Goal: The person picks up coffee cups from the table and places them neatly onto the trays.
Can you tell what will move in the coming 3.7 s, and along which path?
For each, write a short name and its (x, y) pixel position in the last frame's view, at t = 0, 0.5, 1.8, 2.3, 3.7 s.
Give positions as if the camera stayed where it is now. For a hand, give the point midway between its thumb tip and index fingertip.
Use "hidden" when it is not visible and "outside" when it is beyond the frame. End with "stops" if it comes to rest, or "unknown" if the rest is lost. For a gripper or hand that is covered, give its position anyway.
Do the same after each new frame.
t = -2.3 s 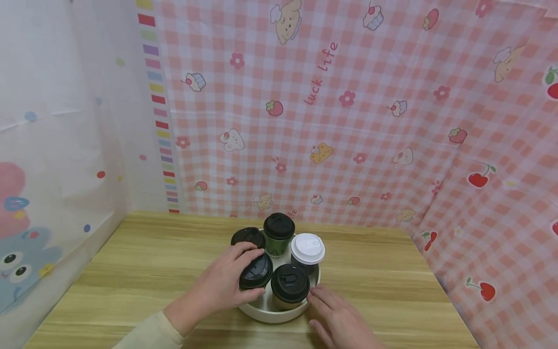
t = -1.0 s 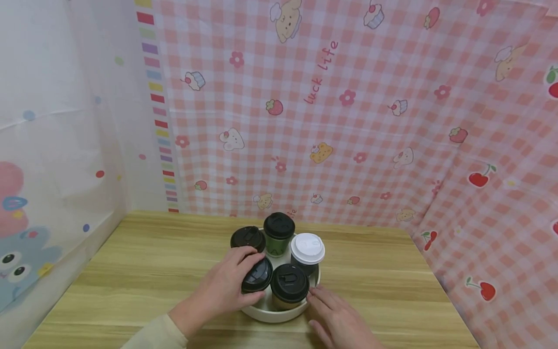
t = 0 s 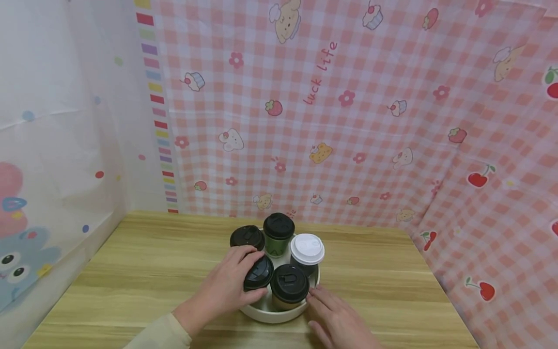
left hand: (265, 267) (265, 267) (265, 269) (264, 269) (218, 271)

